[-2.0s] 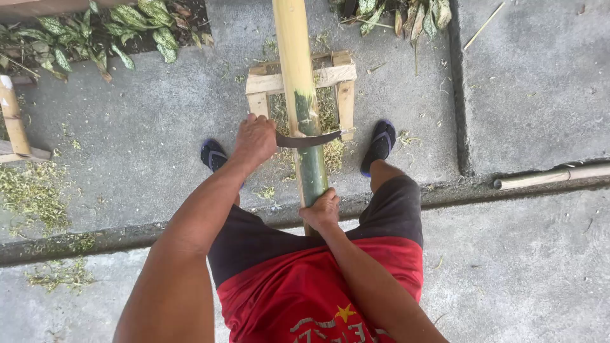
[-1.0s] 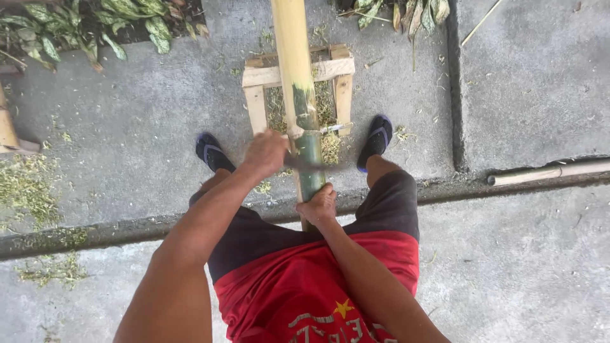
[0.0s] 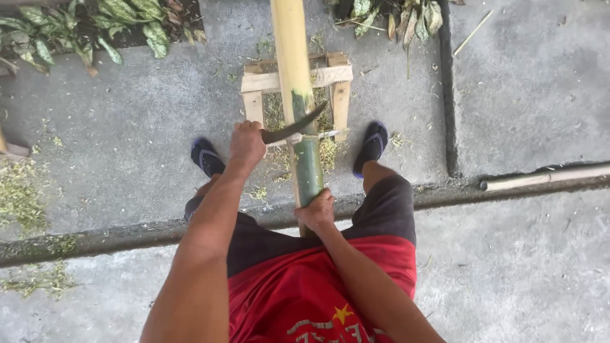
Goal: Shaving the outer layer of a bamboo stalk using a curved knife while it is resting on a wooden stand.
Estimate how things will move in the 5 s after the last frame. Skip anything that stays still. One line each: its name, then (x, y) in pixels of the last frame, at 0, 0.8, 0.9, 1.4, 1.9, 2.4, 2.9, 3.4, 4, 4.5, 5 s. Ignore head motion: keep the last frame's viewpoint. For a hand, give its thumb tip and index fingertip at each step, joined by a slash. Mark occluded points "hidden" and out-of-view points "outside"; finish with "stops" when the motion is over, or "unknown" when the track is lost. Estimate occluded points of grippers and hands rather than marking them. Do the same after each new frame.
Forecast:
curved knife: (293, 128) (298, 140) (301, 146) (308, 165) (308, 169) (306, 137) (313, 145) (313, 165) (292, 128) (247, 125) (258, 183)
left hand: (268, 143)/(267, 143) (272, 143)/(269, 146) (266, 133)/(267, 133) (275, 140)/(276, 145) (277, 146)/(278, 144) (276, 132)/(270, 136) (277, 134)/(276, 135) (289, 141)/(284, 143) (275, 146)/(277, 145) (253, 162)/(247, 157) (274, 212)/(272, 209)
right hand: (291, 211)/(324, 188) (293, 211)/(325, 188) (294, 211)/(326, 188) (292, 209)/(324, 187) (294, 208)/(324, 187) (296, 210)/(326, 189) (295, 209)/(327, 188) (297, 209)/(325, 189) (296, 207)/(327, 186) (300, 205)/(330, 185) (313, 207)/(328, 191)

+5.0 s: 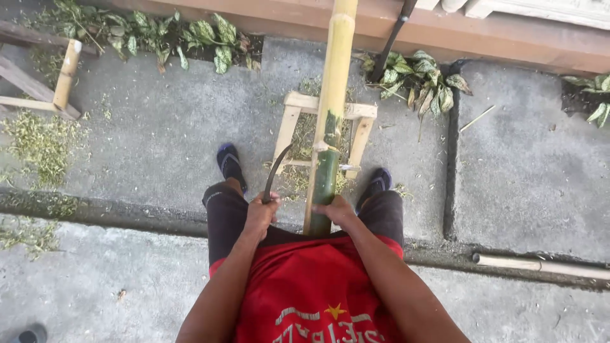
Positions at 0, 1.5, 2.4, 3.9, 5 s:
curved knife: (273, 171) (283, 177) (325, 186) (324, 107) (321, 135)
left hand: (279, 201)/(277, 198) (279, 200)/(279, 205) (310, 192)/(302, 194) (314, 108)/(305, 110) (311, 135)/(303, 138)
right hand: (313, 208)/(329, 201) (368, 182)/(365, 185) (344, 191)/(345, 187) (339, 112)/(342, 108) (337, 141)/(341, 138)

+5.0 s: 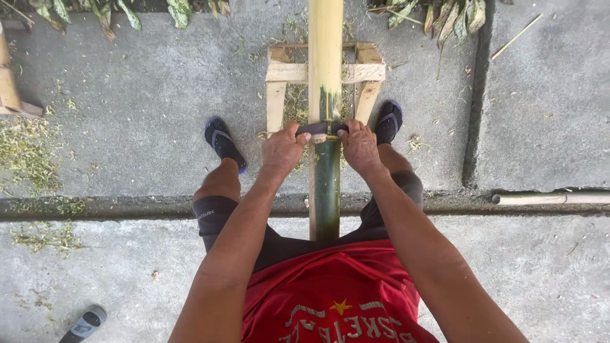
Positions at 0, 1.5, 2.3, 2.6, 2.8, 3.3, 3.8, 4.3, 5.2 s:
curved knife: (321, 128) (322, 132) (325, 83) (324, 95) (323, 112) (322, 116) (319, 100) (325, 105) (325, 106)
left hand: (308, 134)/(298, 137) (309, 136)/(299, 139) (311, 86)/(299, 86) (309, 100)/(299, 102) (308, 117)/(300, 122) (307, 122)/(299, 128) (303, 107)/(295, 110) (309, 112)/(299, 114) (310, 113)/(302, 115)
right hand: (341, 132)/(347, 124) (343, 135)/(348, 127) (345, 86)/(346, 84) (344, 97)/(347, 93) (342, 114)/(346, 110) (341, 119)/(346, 111) (341, 101)/(343, 91) (343, 108)/(346, 95) (344, 105)/(348, 95)

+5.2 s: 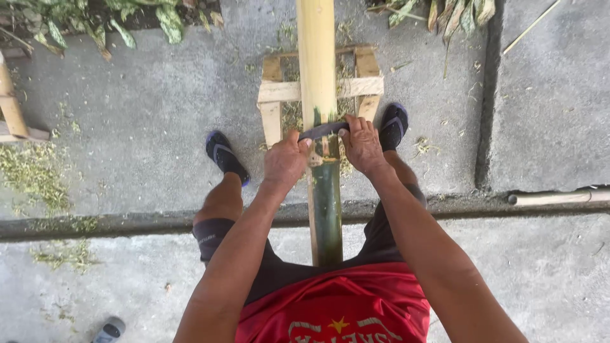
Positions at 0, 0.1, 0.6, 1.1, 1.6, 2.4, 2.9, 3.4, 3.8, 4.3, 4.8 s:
curved knife: (323, 130) (322, 119) (320, 129) (320, 124) (319, 144) (322, 146) (317, 159) (318, 98) (318, 107) (320, 153) (316, 100)
left hand: (307, 139)/(298, 141) (306, 130)/(301, 137) (305, 139)/(296, 143) (305, 137)/(294, 138) (301, 155)/(292, 149) (305, 154)/(297, 156) (299, 165)/(292, 168) (301, 107)/(295, 112) (302, 115)/(294, 119) (305, 160)/(298, 161) (299, 108)/(291, 116)
right hand: (343, 126)/(347, 114) (341, 122)/(347, 109) (341, 132)/(346, 116) (344, 124)/(346, 114) (344, 134)/(349, 121) (345, 145)/(351, 134) (344, 152)/(351, 140) (347, 96)/(354, 88) (346, 105)/(353, 94) (347, 151)/(354, 142) (344, 97)/(348, 98)

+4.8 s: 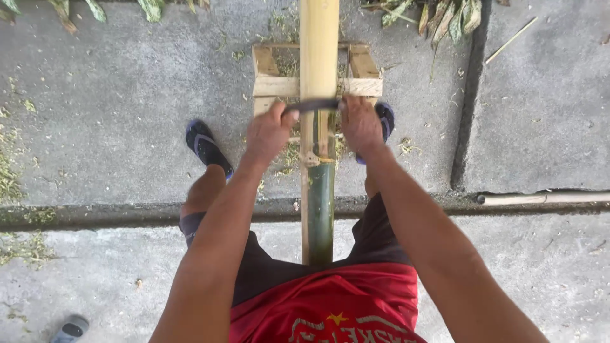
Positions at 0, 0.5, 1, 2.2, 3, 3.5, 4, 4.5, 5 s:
curved knife: (314, 104) (318, 123) (316, 158) (312, 145) (313, 133) (307, 106) (305, 126) (305, 148) (307, 103)
left hand: (296, 112)/(286, 118) (300, 130)/(293, 135) (298, 163)/(290, 164) (297, 153)/(289, 157) (299, 142)/(290, 143) (290, 121)/(285, 128) (288, 139)/(281, 143) (289, 164)/(285, 166) (290, 117)/(283, 124)
right hand: (342, 103)/(345, 104) (346, 123)/(352, 116) (346, 157)/(350, 147) (342, 145)/(348, 143) (344, 131)/(348, 120) (340, 97)/(346, 97) (338, 118)/(344, 120) (339, 142)/(342, 137) (339, 100)/(344, 97)

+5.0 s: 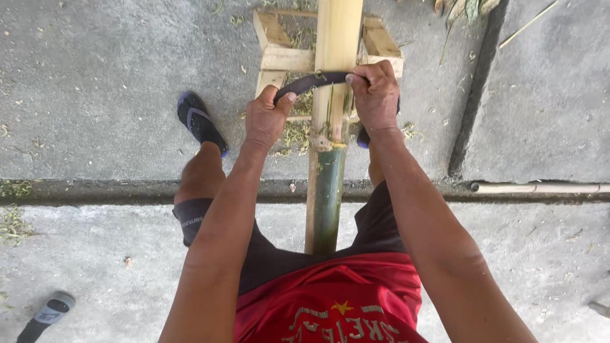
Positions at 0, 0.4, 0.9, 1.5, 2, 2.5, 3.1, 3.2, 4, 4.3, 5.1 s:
curved knife: (314, 80) (311, 122) (311, 89) (313, 93) (309, 106) (307, 136) (307, 94) (305, 112) (313, 84) (311, 112) (316, 122)
left hand: (293, 95)/(285, 102) (291, 132)/(284, 137) (291, 104)/(284, 113) (295, 106)/(282, 117) (290, 118)/(279, 129) (290, 147)/(281, 153) (290, 107)/(284, 115) (288, 124)/(281, 132) (296, 98)/(286, 104) (291, 125)/(283, 134) (296, 139)/(286, 143)
right hand: (349, 79)/(355, 75) (347, 119)/(354, 121) (351, 84)/(354, 85) (352, 86)/(355, 85) (347, 105)/(350, 104) (344, 134)/(347, 132) (346, 88)/(348, 88) (346, 108)/(347, 109) (354, 77)/(355, 78) (352, 108)/(352, 112) (354, 124)/(356, 125)

